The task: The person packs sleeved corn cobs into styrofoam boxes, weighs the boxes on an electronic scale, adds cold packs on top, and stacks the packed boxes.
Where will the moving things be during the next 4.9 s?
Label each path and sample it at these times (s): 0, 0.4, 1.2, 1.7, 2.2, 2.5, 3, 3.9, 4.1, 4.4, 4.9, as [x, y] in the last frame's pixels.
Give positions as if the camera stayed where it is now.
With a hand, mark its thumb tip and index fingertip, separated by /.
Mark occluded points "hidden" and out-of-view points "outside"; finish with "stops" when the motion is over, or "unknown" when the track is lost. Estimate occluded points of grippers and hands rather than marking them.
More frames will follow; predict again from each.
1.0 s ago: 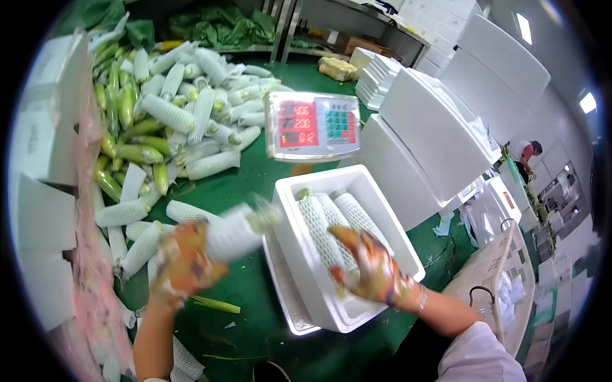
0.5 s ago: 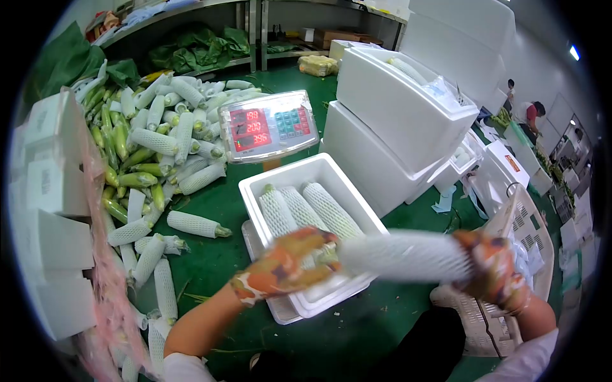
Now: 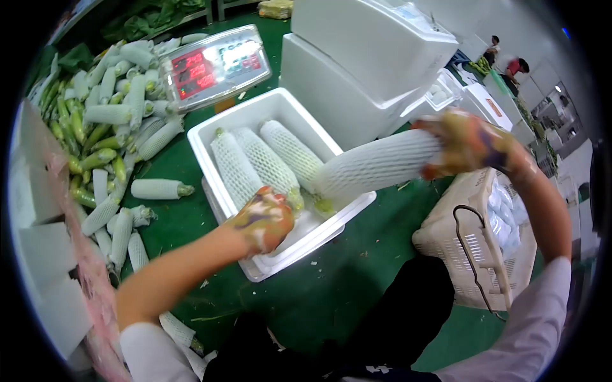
corn cob in white foam net sleeve: [382, 162] [312, 200] [293, 228] [314, 215] stops
white and blue cold pack: hidden hidden hidden hidden hidden hidden hidden [485, 214] [510, 212] [502, 178] [204, 180]
left hand: [271, 237]/[278, 231] [267, 229]/[274, 215] [286, 205]/[288, 171] [291, 206]/[288, 190] [216, 222]/[214, 214] [250, 228]/[247, 224] [291, 209]/[273, 173] [290, 194]/[286, 187] [288, 211]/[285, 196] [335, 210]/[330, 187] [181, 179]/[212, 158]
right hand: [430, 174]/[421, 140] [362, 173]/[355, 153] [320, 227]/[312, 196] [506, 171]/[508, 163] [483, 258]/[485, 263] [489, 257]/[491, 259] [553, 229]/[554, 222] [476, 228]/[482, 211] [510, 227]/[504, 223] [520, 212]/[501, 203] [238, 257]/[240, 219]

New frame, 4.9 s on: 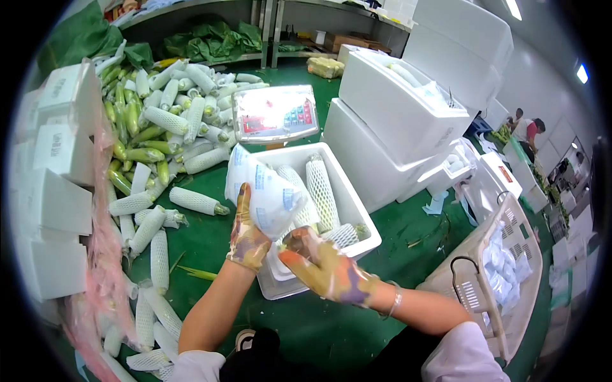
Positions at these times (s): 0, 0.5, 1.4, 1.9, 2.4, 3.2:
corn cob in white foam net sleeve: [337, 238] [334, 239] [328, 241] [351, 231] [351, 231] [483, 106]
white and blue cold pack: [265, 194] [329, 220] [374, 204] [310, 238] [312, 226] [440, 127]
open white styrofoam box: [311, 212] [311, 212] [311, 212] [311, 212] [307, 213] [371, 110]
left hand: [250, 188]/[272, 182] [304, 191]/[305, 173] [307, 240]/[318, 216] [227, 183]/[232, 180] [243, 257]/[245, 254] [304, 189]/[332, 181]
right hand: [290, 243]/[292, 222] [351, 206]/[342, 201] [396, 190]/[374, 187] [290, 224]/[293, 214] [280, 261]/[284, 238] [494, 259]/[502, 173]

